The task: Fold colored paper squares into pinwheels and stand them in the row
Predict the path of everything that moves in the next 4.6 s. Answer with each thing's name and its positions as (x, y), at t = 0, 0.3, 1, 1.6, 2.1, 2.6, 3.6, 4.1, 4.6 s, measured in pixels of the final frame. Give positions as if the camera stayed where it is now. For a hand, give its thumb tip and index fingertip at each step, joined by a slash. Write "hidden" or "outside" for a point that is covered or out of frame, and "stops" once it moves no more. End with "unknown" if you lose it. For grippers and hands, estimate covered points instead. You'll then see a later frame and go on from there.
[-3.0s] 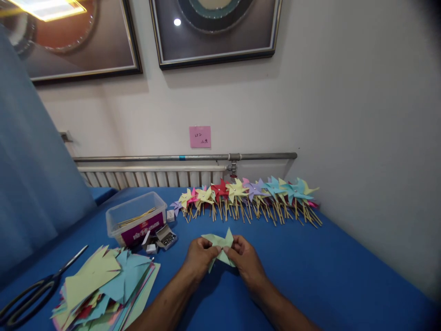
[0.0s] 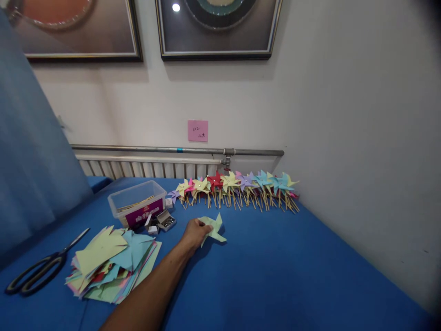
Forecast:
left hand: (214, 226)/(211, 229) (214, 226)/(210, 229) (214, 227)/(211, 229) (214, 227)/(212, 229) (216, 224)/(215, 225) (218, 223)/(215, 226) (189, 197)/(188, 199) unknown

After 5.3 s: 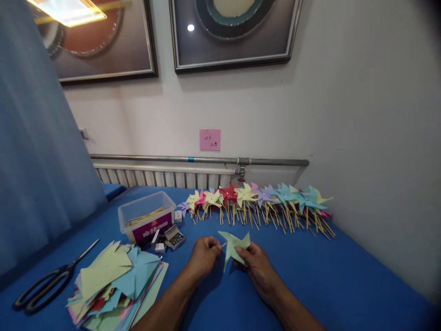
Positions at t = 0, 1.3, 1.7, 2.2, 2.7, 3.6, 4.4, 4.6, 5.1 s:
left hand: (222, 246)/(221, 250) (224, 255)/(226, 259) (224, 255)/(226, 259) (227, 254)/(228, 260) (226, 255)/(228, 261) stops

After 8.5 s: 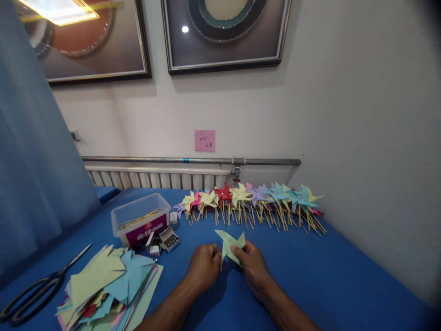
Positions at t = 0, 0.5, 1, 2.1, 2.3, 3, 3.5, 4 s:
light green paper pinwheel: (230, 246) (230, 246) (231, 245) (231, 245) (230, 244) (237, 240) stops
left hand: (217, 254)/(220, 263) (217, 254)/(220, 263) (218, 255)/(220, 263) (218, 255)/(221, 263) (218, 254)/(221, 262) (220, 262)/(221, 266) (219, 266)/(221, 269) (218, 267)/(222, 269)
right hand: (229, 246)/(228, 241) (229, 246)/(228, 240) (229, 246)/(228, 241) (230, 244)/(229, 240) (230, 243)/(230, 239) (237, 238)/(237, 235) stops

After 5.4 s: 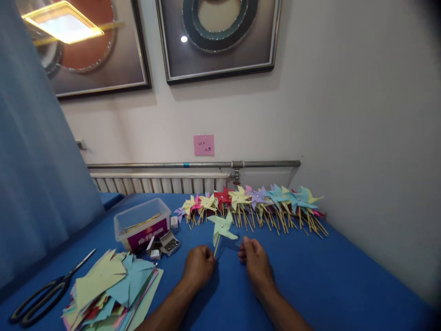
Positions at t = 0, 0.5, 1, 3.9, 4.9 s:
light green paper pinwheel: (222, 227) (214, 201) (216, 199) (213, 200) (213, 200)
thin wooden stick: (216, 247) (212, 214) (216, 216) stops
left hand: (211, 256)/(213, 260) (212, 221)/(213, 223) (215, 226)/(216, 228) unknown
right hand: (242, 234)/(242, 245) (234, 241)/(236, 251) (233, 241)/(235, 252) (215, 281)/(213, 291) (227, 256)/(233, 272)

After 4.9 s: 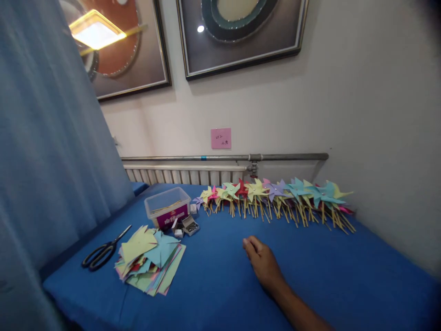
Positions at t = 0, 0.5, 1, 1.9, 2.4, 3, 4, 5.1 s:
pale yellow paper square: (138, 243) (138, 243) (141, 239) (140, 230) (217, 220) (243, 238) (246, 242) (246, 243)
right hand: (245, 240)/(250, 254) (245, 240)/(251, 254) (245, 240)/(250, 254) (245, 240)/(249, 254) (251, 233)/(242, 233) (247, 232)/(244, 231) (245, 236)/(242, 234) (245, 236)/(242, 235)

